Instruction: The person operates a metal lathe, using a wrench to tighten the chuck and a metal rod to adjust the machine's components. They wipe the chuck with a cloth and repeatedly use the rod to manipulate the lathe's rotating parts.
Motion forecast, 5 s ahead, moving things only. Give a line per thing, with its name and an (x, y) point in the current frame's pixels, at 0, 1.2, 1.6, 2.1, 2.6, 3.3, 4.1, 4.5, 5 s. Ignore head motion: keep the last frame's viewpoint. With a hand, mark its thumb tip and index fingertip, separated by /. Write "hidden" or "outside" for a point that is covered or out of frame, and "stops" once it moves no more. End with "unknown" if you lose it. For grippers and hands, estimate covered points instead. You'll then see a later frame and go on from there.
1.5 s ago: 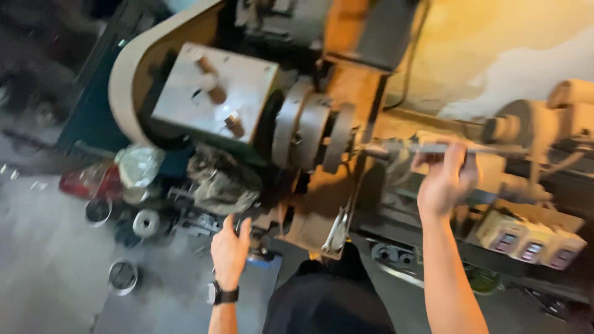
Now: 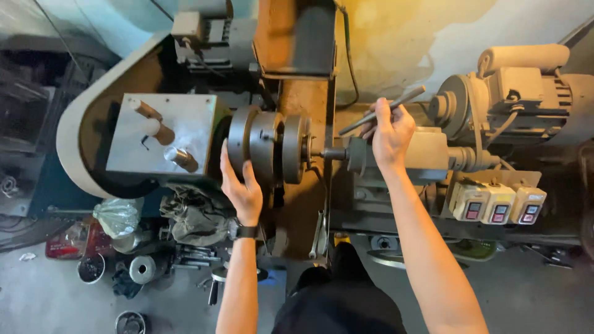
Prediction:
metal rod: (382, 110) (368, 196) (378, 117) (377, 121) (377, 119) (317, 91) (373, 112) stops
left hand: (249, 158)/(230, 143) (234, 261)/(212, 269) (259, 112)/(241, 107) (255, 191)/(238, 180) (253, 149)/(233, 132) (256, 113)/(241, 122) (252, 153)/(238, 143) (259, 143)/(234, 121) (253, 187)/(229, 173)
right hand: (382, 102)/(373, 110) (372, 187)/(363, 194) (380, 107)/(371, 115) (379, 111)/(370, 119) (379, 110)/(370, 118) (312, 81)/(314, 94) (367, 104)/(364, 110) (370, 105)/(366, 113) (369, 107)/(364, 115)

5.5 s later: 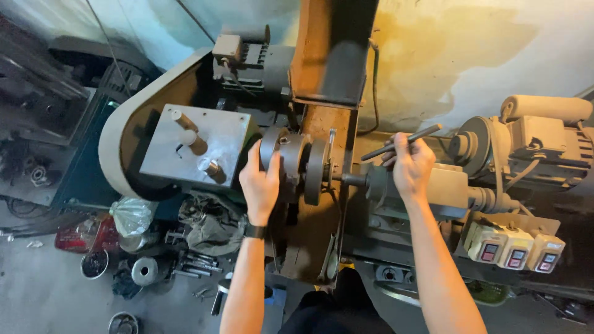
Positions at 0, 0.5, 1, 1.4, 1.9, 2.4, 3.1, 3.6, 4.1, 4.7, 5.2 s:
metal rod: (402, 142) (360, 239) (296, 277) (374, 230) (405, 139) (402, 141) (400, 142) (399, 143) (402, 145) (337, 123) (391, 135)
round lathe chuck with workpiece: (293, 165) (282, 162) (282, 162) (282, 162) (293, 164) stops
metal handwheel with black crank handle: (232, 288) (247, 275) (250, 282) (240, 283) (254, 291) stops
left hand: (278, 153)/(263, 142) (234, 270)/(220, 269) (235, 275)/(218, 278) (231, 262)/(214, 267) (286, 122)/(271, 128) (270, 212)/(253, 200) (271, 209)/(259, 198) (275, 158)/(258, 142) (280, 139)/(266, 124) (287, 128)/(267, 135) (273, 157)/(260, 146)
right hand: (401, 133)/(394, 140) (360, 232)/(350, 234) (292, 276)/(285, 279) (386, 225)/(368, 220) (406, 129)/(398, 137) (402, 133)/(393, 138) (400, 133)/(392, 139) (400, 134)/(391, 140) (402, 135)/(392, 140) (329, 118)/(332, 130) (387, 126)/(384, 133)

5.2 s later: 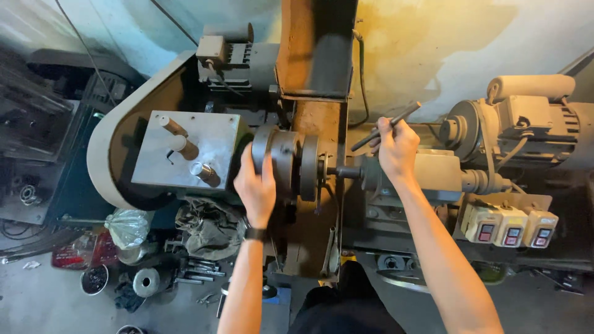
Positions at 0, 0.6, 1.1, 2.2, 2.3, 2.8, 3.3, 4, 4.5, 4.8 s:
metal rod: (386, 126) (385, 126) (387, 129) (389, 126) (386, 126) (386, 126) (400, 132) (295, 272) (382, 208) (393, 139)
metal handwheel with black crank handle: (264, 291) (264, 291) (264, 291) (264, 291) (264, 291) (264, 291) (264, 291) (246, 281) (244, 282) (276, 314)
left hand: (269, 157)/(255, 146) (277, 129)/(261, 122) (267, 188)/(245, 175) (270, 149)/(255, 141) (269, 181)/(252, 169) (278, 129)/(260, 116) (271, 243)/(259, 232) (240, 277)/(225, 282) (238, 257)/(221, 261) (279, 131)/(266, 123)
right hand: (382, 116)/(378, 124) (382, 117)/(377, 126) (385, 120)/(379, 128) (384, 116)/(379, 124) (383, 119)/(378, 127) (382, 118)/(377, 127) (408, 124)/(398, 132) (291, 273)/(287, 277) (377, 208)/(361, 201) (375, 135)/(375, 135)

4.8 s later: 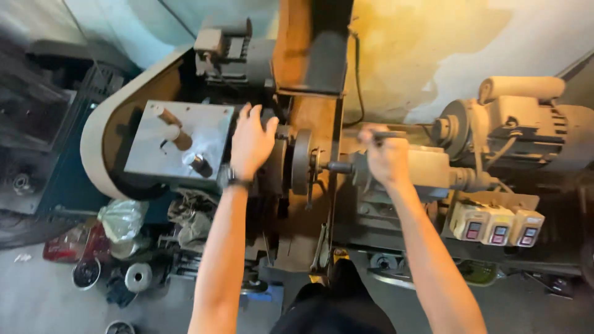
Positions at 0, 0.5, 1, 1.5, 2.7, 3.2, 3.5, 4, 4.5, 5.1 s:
metal rod: (382, 135) (365, 135) (364, 136) (370, 135) (373, 106) (369, 130) (369, 129) (370, 130) (330, 107) (359, 106)
left hand: (271, 125)/(258, 117) (259, 176)/(243, 161) (268, 121)/(253, 110) (262, 210)/(245, 194) (271, 117)/(256, 122) (265, 209)/(247, 195) (268, 125)/(252, 114) (263, 195)/(240, 182) (271, 121)/(259, 125) (270, 122)/(254, 126)
right hand: (365, 131)/(365, 131) (355, 135)/(358, 133) (356, 135)/(358, 135) (360, 133)/(362, 133) (362, 103)/(361, 102) (363, 127)/(363, 127) (363, 126)/(363, 127) (367, 124)/(365, 128) (327, 98)/(330, 107) (353, 100)/(355, 102)

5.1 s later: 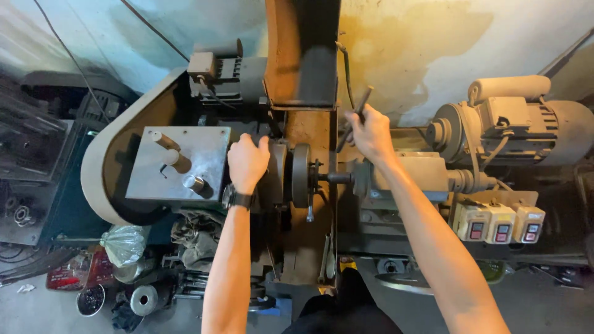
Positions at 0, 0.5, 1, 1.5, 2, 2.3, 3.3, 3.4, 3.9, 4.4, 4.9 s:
metal rod: (354, 119) (357, 133) (360, 133) (337, 123) (335, 110) (368, 124) (369, 127) (367, 126) (369, 126) (334, 125) (338, 107)
left hand: (267, 140)/(252, 145) (266, 222)/(249, 210) (261, 194)/(241, 179) (266, 137)/(251, 146) (270, 139)/(252, 147) (259, 180)/(242, 169) (263, 217)/(246, 206) (264, 224)/(247, 214) (260, 202)/(240, 187) (266, 138)/(253, 145) (269, 137)/(250, 144)
right hand: (347, 113)/(349, 115) (351, 128)/(355, 129) (354, 127)/(357, 130) (337, 109)/(336, 117) (331, 103)/(334, 110) (363, 118)/(364, 120) (363, 119)/(365, 125) (363, 119)/(365, 125) (365, 117)/(365, 123) (338, 106)/(338, 115) (331, 103)/(333, 114)

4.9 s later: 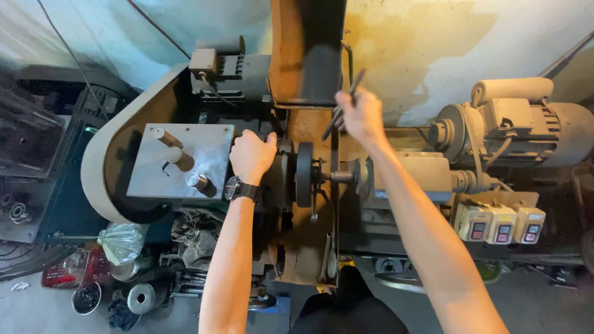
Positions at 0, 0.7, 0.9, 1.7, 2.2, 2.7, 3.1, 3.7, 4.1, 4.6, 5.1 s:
metal rod: (343, 105) (369, 129) (390, 144) (315, 250) stops
small white chalk piece: hidden hidden hidden hidden (318, 242) (327, 180) (323, 179) (331, 189) (328, 184) (322, 183) (334, 183)
left hand: (272, 135)/(252, 142) (268, 230)/(252, 219) (258, 183)/(239, 170) (270, 132)/(251, 134) (269, 135)/(249, 134) (267, 138)/(250, 135) (267, 140)/(252, 137) (260, 162)/(245, 151) (261, 159)/(240, 142) (266, 140)/(250, 136) (264, 142)/(250, 136)
right hand: (336, 101)/(338, 112) (363, 124)/(364, 126) (397, 144)/(389, 143) (323, 240)/(321, 228) (319, 245)/(316, 238) (330, 187)/(330, 179) (324, 185)/(323, 179) (332, 193)/(331, 188) (330, 191)/(329, 183) (324, 189)/(324, 181) (333, 190)/(332, 187)

